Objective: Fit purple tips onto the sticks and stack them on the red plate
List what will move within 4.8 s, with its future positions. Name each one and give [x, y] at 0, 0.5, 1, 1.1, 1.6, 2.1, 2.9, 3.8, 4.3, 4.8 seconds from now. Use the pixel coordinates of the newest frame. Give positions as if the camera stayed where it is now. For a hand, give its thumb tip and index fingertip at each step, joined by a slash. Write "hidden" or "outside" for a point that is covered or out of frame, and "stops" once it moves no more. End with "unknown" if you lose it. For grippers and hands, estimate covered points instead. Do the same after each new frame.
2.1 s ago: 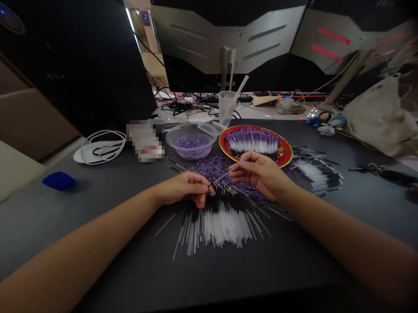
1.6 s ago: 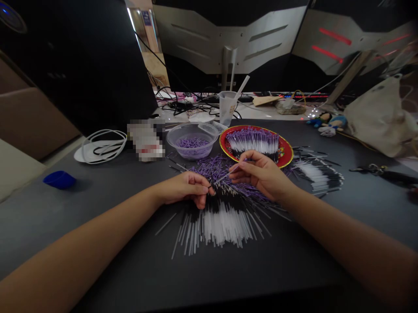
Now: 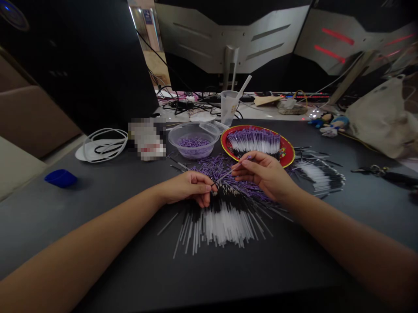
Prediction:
clear stick with black end: [217, 181] [217, 181] [218, 182] [218, 182] [218, 184] [216, 180] [202, 176] [212, 182] [217, 184] [218, 185]
purple tip: [240, 163] [242, 163] [240, 165] [239, 166] [238, 171] [236, 165] [205, 165] [217, 176] [225, 184] [223, 184]
left hand: [215, 189]/[217, 192] [214, 189]/[216, 192] [217, 190]/[219, 192] [217, 190]/[218, 193] [217, 191]/[217, 195] [214, 187]/[215, 190] [208, 174]/[210, 163] [211, 187]/[219, 183] [213, 190]/[214, 185] [215, 191]/[215, 186]
right hand: [242, 161]/[243, 162] [241, 163]/[242, 164] [240, 163]/[241, 164] [240, 164]/[241, 165] [238, 167]/[239, 168] [238, 164]/[237, 166] [240, 188]/[238, 187] [242, 187]/[242, 188] [230, 182]/[231, 180] [229, 186]/[230, 182]

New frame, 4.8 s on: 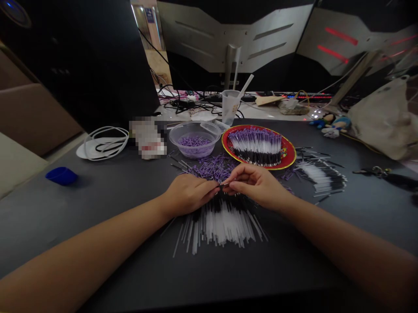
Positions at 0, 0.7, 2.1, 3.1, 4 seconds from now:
clear stick with black end: [218, 184] [220, 185] [233, 170] [274, 150] hidden
purple tip: [223, 183] hidden [223, 174] [275, 138] hidden
clear stick with black end: hidden hidden [170, 224] [176, 214] [194, 188]
left hand: [215, 191]/[216, 186] [214, 191]/[214, 188] [214, 176]/[217, 162] [194, 201]/[182, 205] [203, 190]/[198, 194]
right hand: [229, 186]/[231, 181] [231, 182]/[232, 186] [244, 164]/[247, 169] [278, 143]/[274, 146] [273, 221]/[278, 226]

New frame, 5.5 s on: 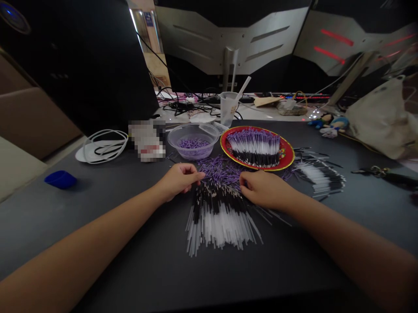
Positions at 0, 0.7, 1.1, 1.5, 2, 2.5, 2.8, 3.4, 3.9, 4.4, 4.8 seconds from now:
clear stick with black end: [191, 180] [189, 193] [201, 176] [203, 174] [216, 176] [217, 174] [216, 175] [218, 185] [215, 183] stops
purple tip: hidden [243, 179] [234, 176] [234, 173] [233, 171] [239, 166] [238, 166] [223, 184] [220, 190] [217, 196] [215, 200]
left hand: [204, 174]/[195, 179] [202, 181]/[205, 182] [207, 177]/[208, 174] [205, 174]/[207, 170] [208, 182]/[213, 178] [207, 182]/[212, 178] [207, 182]/[212, 179] [219, 192]/[216, 192] [215, 185]/[215, 182] [210, 185]/[215, 180] [212, 190]/[221, 183]
right hand: [244, 186]/[245, 189] [246, 183]/[244, 183] [237, 180]/[231, 175] [236, 174]/[234, 172] [240, 169]/[238, 169] [245, 163]/[242, 164] [245, 164]/[242, 164] [228, 185]/[224, 183] [238, 190]/[233, 187] [256, 203]/[259, 206] [243, 186]/[245, 186]

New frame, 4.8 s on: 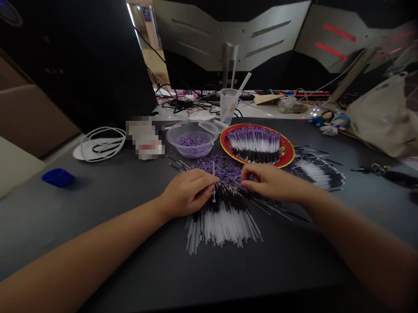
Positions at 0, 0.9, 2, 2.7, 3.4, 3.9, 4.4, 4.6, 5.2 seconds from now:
clear stick with black end: [214, 180] [218, 180] [232, 164] [228, 171] [224, 181] [275, 145] [275, 145] [274, 147] hidden
purple tip: [214, 198] [222, 180] [222, 172] [219, 174] [256, 148] [275, 134] [275, 136] [274, 137] hidden
left hand: [211, 188]/[220, 181] [221, 189]/[219, 180] [211, 183]/[219, 174] [210, 183]/[218, 175] [210, 179]/[216, 173] [190, 198]/[199, 181] [150, 254]/[148, 252] [158, 247]/[147, 254] [172, 224]/[157, 233]
right hand: [242, 184]/[245, 184] [223, 181]/[226, 180] [248, 155]/[251, 155] [240, 172]/[236, 171] [231, 190]/[225, 187] [274, 138]/[272, 138] [274, 137]/[271, 140] [275, 138]/[271, 141] [264, 141]/[260, 144]

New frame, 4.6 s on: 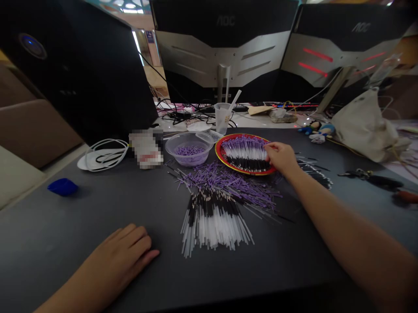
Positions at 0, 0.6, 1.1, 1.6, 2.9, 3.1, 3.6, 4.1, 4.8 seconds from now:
clear stick with black end: hidden hidden hidden hidden [187, 229] [181, 220] [185, 208] [191, 189] [198, 186]
left hand: [156, 251]/[146, 258] [170, 228]/[156, 237] [221, 174]/[211, 193] [210, 173]/[203, 184] [193, 211]/[188, 216] [193, 205]/[188, 209] [201, 187]/[194, 194] [200, 179]/[198, 186] [205, 185]/[203, 191]
right hand: [265, 147]/[263, 150] [253, 150]/[251, 153] [222, 198]/[213, 196] [220, 193]/[216, 193] [198, 270]/[200, 270] [207, 241]/[204, 241] [238, 182]/[233, 183] [234, 192]/[235, 194] [228, 184]/[225, 184]

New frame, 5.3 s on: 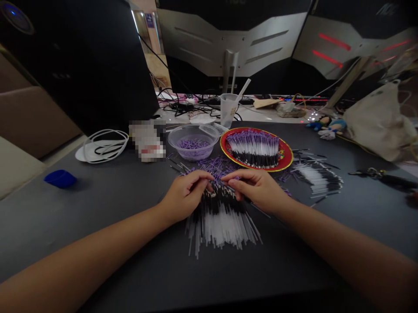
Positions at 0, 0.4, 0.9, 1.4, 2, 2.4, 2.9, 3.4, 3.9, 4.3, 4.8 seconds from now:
clear stick with black end: [209, 180] [214, 177] [213, 182] [213, 183] [216, 188] [217, 191] [216, 182] [211, 180] [216, 183] [215, 185] [218, 192]
purple tip: [222, 179] [227, 177] [238, 165] [238, 166] [229, 180] [224, 188] [223, 179] [219, 182] [225, 182] [226, 187] [230, 198]
left hand: [207, 180]/[213, 179] [213, 184]/[212, 187] [212, 188]/[213, 188] [212, 189]/[213, 190] [214, 194]/[211, 197] [214, 197]/[209, 199] [211, 189]/[211, 186] [204, 182]/[207, 178] [211, 190]/[218, 182] [210, 190]/[217, 186] [213, 195]/[219, 191]
right hand: [228, 183]/[221, 182] [233, 176]/[227, 176] [242, 164]/[237, 167] [243, 164]/[238, 167] [235, 174]/[230, 178] [226, 190]/[221, 193] [229, 190]/[219, 182] [228, 190]/[219, 190] [226, 183]/[219, 180] [235, 176]/[226, 164] [233, 175]/[228, 175]

